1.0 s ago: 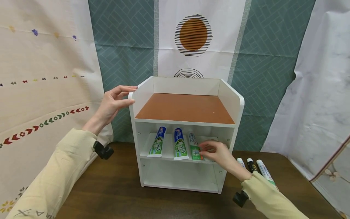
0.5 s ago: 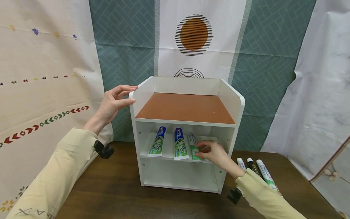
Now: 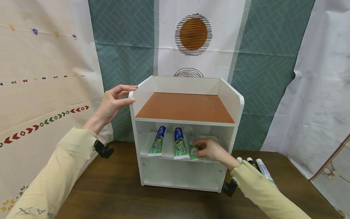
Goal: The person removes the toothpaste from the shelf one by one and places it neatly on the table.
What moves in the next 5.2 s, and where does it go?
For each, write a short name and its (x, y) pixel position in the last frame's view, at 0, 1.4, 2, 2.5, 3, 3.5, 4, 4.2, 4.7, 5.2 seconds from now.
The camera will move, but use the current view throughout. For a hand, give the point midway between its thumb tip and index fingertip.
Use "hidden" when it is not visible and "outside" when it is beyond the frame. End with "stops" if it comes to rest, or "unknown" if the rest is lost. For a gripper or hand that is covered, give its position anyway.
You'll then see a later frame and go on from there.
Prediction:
white and green toothpaste tube: (192, 145) (200, 171) (229, 187) (255, 192) (270, 192) (264, 178) (275, 173) (278, 174) (278, 178) (276, 177)
right hand: (191, 151) (212, 175) (240, 186) (265, 192) (282, 195) (272, 184) (276, 179) (280, 181) (282, 185) (279, 185)

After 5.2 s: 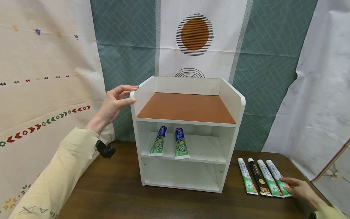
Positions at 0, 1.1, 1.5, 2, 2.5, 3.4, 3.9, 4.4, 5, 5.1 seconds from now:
blue and green toothpaste tube: (181, 144) (181, 144) (181, 144) (181, 144) (181, 144) (181, 144) (180, 144) (179, 144) (186, 150) (187, 151)
right hand: (281, 187) (275, 170) (256, 167) (236, 167) (211, 158) (180, 147) (178, 147) (177, 147) (187, 152) (190, 153)

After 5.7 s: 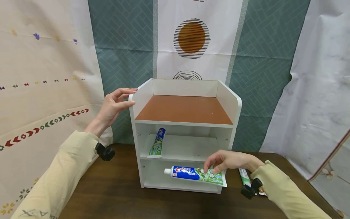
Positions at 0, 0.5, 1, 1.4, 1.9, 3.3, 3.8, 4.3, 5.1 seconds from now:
blue and green toothpaste tube: (197, 175) (221, 183) (245, 186) (261, 186) (268, 184) hidden hidden hidden (277, 172)
right hand: (208, 173) (232, 180) (256, 184) (272, 185) (281, 185) unknown

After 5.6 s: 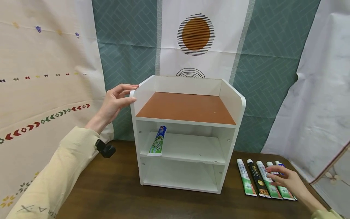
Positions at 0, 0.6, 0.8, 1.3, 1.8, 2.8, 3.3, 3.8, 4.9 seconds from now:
blue and green toothpaste tube: (158, 141) (158, 141) (158, 141) (158, 141) (158, 141) (157, 141) (163, 147) (180, 161) (231, 193)
right hand: (267, 173) (231, 174) (216, 169) (179, 150) (159, 144) (153, 147) (164, 151) (190, 167) (244, 193)

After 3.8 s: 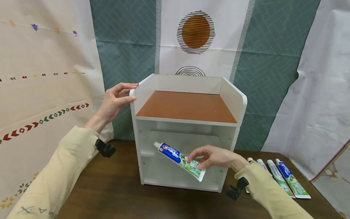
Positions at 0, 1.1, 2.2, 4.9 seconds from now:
blue and green toothpaste tube: (181, 161) (232, 192) (260, 187) hidden
right hand: (191, 166) (245, 192) (272, 192) unknown

